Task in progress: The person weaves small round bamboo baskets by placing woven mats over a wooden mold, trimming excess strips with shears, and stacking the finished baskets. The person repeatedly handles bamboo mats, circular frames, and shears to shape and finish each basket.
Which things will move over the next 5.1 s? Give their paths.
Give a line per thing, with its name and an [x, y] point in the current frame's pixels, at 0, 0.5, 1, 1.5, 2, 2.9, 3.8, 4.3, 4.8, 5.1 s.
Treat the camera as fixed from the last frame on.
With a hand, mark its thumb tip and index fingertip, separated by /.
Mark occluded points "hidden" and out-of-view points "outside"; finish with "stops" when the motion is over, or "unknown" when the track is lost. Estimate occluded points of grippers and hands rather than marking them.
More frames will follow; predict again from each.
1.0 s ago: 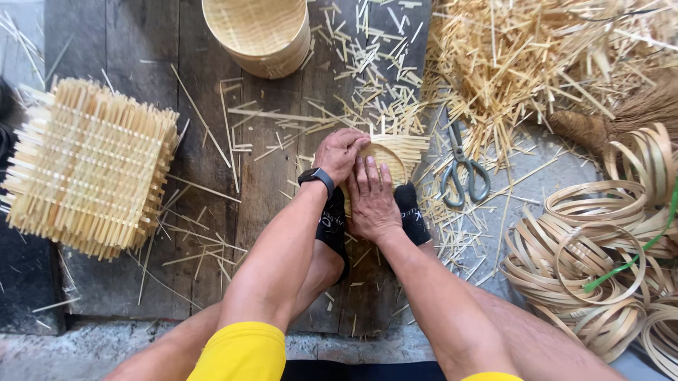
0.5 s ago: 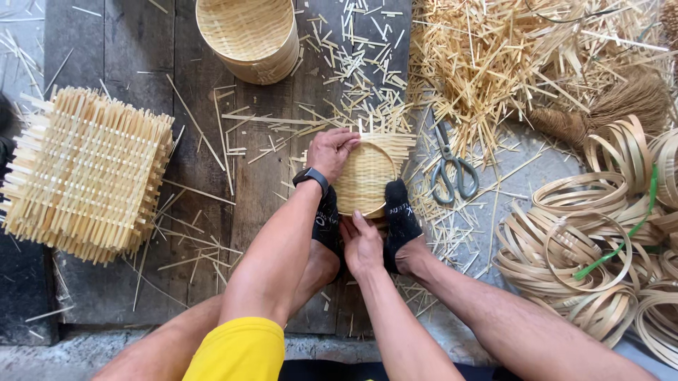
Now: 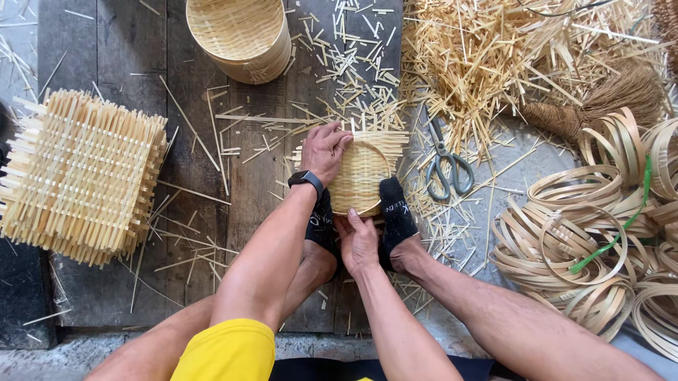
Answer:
woven bamboo mat with round rim: [358, 173] [364, 159] [362, 156] [362, 158] [344, 180] [360, 160] [364, 168] [372, 170] [372, 174] [373, 175]
round wooden mold with block handle: hidden hidden hidden hidden hidden [355, 161] [365, 166] [376, 167] [377, 173] [377, 174]
large metal shears: [444, 159] [444, 159] [444, 159] [444, 159] [444, 159] [435, 152] [405, 194] [419, 175] [417, 173] [425, 170]
left hand: [350, 140]/[349, 134] [346, 134]/[345, 134] [344, 132]/[345, 133] [341, 132]/[342, 133] [337, 135]/[335, 141] [351, 186]/[334, 166] [378, 185]/[371, 140] [386, 196]/[360, 144] [378, 196]/[365, 143] [374, 201]/[374, 146]
right hand: [351, 212]/[352, 204] [325, 224]/[335, 160] [337, 195]/[331, 162] [337, 201]/[329, 161] [352, 134]/[357, 161] [439, 182]/[453, 169] [395, 207]/[403, 218] [430, 189]/[443, 182] [433, 178]/[440, 173] [431, 180]/[450, 172]

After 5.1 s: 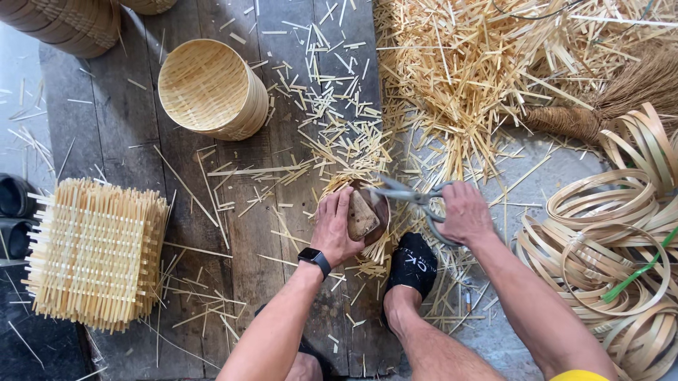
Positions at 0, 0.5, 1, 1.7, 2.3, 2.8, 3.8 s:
round wooden mold with block handle: [360, 214] [354, 217] [358, 221] [348, 220] [350, 225] [348, 223] [345, 225]
large metal shears: [420, 200] [416, 203] [399, 200] [407, 200] [400, 204] [396, 202] [413, 204]
left hand: [362, 241]/[353, 187] [368, 235]/[334, 195] [356, 246]/[356, 197] [366, 241]/[328, 193] [345, 256]/[360, 204] [354, 246]/[340, 196] [370, 241]/[321, 200]
right hand: [429, 209]/[449, 199] [430, 215]/[446, 201] [418, 210]/[432, 197] [417, 210]/[431, 197] [410, 212]/[426, 200] [404, 216]/[421, 195] [419, 221]/[439, 205]

